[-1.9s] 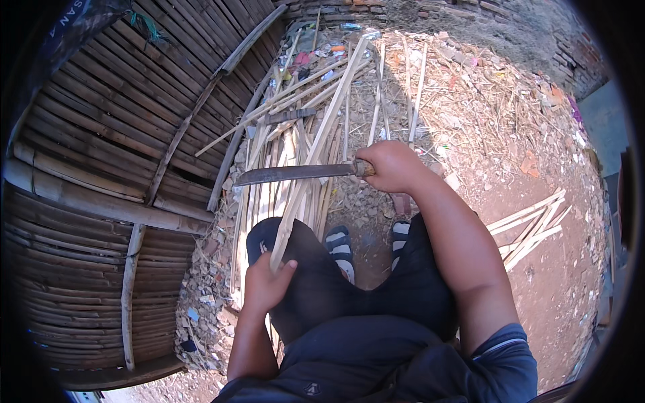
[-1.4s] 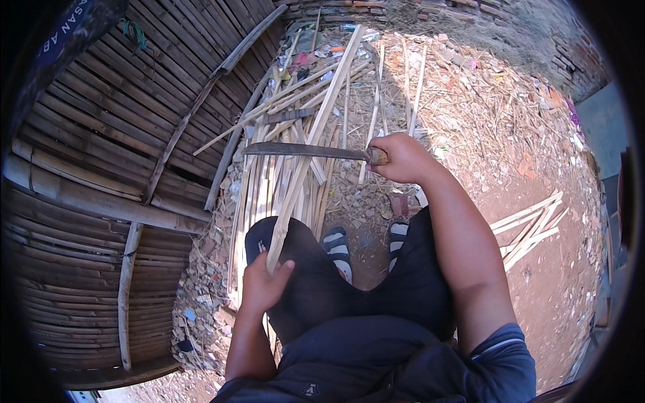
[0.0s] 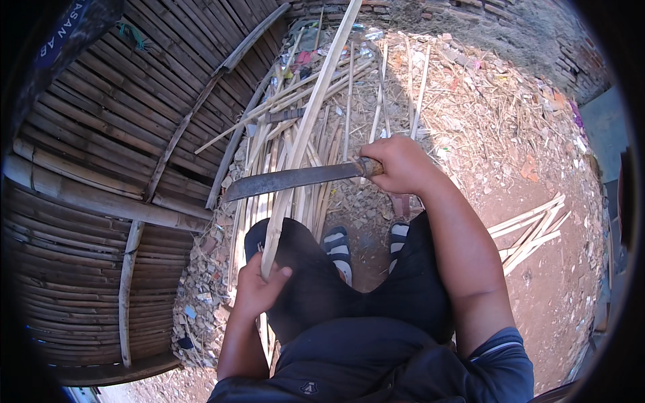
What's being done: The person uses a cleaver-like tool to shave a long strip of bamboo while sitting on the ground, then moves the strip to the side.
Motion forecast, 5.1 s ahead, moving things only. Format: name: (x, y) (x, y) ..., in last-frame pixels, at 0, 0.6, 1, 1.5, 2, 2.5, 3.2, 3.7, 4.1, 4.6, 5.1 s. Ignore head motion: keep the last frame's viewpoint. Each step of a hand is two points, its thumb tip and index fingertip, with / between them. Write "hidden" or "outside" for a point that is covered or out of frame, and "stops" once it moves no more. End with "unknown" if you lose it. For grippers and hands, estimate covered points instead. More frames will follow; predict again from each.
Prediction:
machete with wooden handle: (304, 176) (306, 165) (311, 154) (320, 127) (314, 144) (315, 145) (329, 118) (298, 198) (321, 126) (317, 126) (305, 195)
long bamboo strip: (300, 138) (296, 136) (292, 134) (310, 142) (312, 158) (310, 159) (294, 154) (296, 147) (287, 146) (290, 150) (313, 152)
left hand: (286, 269)/(274, 272) (287, 270)/(273, 272) (289, 273)/(273, 272) (290, 277)/(275, 275) (287, 287)/(276, 282) (268, 280)/(256, 281) (250, 270)/(234, 270) (262, 267)/(247, 270) (256, 269)/(242, 267) (256, 270)/(239, 271) (277, 273)/(258, 279)
right hand: (374, 173)/(366, 160) (378, 168)/(372, 156) (378, 164)/(374, 150) (382, 155)/(382, 142) (377, 162)/(377, 147) (377, 158)/(376, 143) (386, 147)/(388, 135) (368, 185)/(359, 171) (382, 154)/(381, 138) (379, 155)/(381, 143) (375, 182)/(370, 168)

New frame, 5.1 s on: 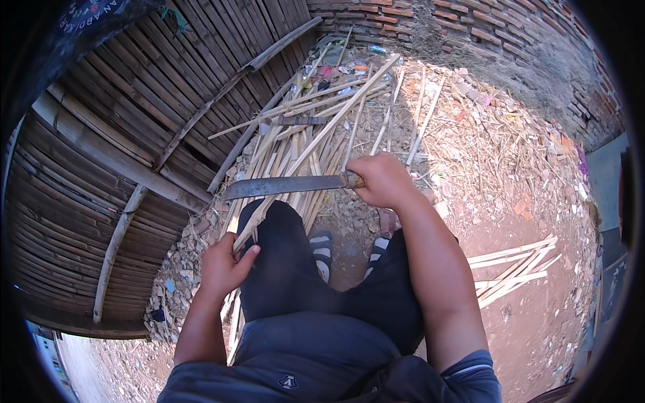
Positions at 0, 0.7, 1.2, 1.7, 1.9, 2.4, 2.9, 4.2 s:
machete with wooden handle: (295, 184) (311, 165) (305, 174) (327, 148) (310, 185) (314, 185) (313, 176) (302, 197)
long bamboo strip: (309, 149) (316, 151) (328, 150) (331, 156) stops
left hand: (256, 249)/(238, 252) (269, 253)/(252, 250) (277, 245)/(264, 240) (283, 244)/(268, 242) stops
right hand: (359, 184)/(356, 172) (371, 179)/(371, 165) (366, 184)/(363, 171) (371, 175)/(375, 162) (364, 187)/(366, 175) (365, 192)/(366, 176) (364, 188)/(366, 172) (356, 198)/(357, 184)

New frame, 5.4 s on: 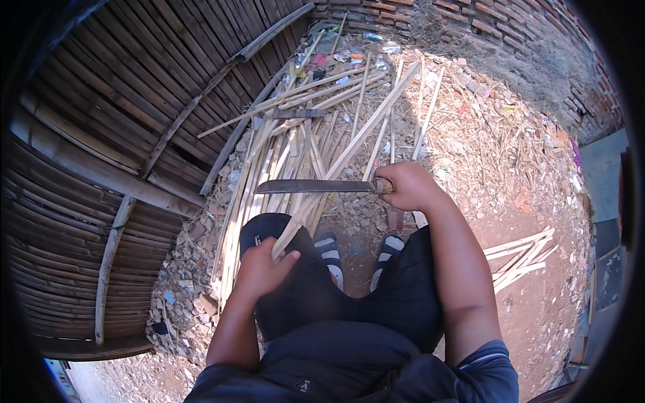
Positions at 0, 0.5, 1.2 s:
machete with wooden handle: (322, 186) (357, 128) (364, 122)
right hand: (385, 194)/(382, 176) (398, 169)/(402, 156) (397, 169)/(404, 156)

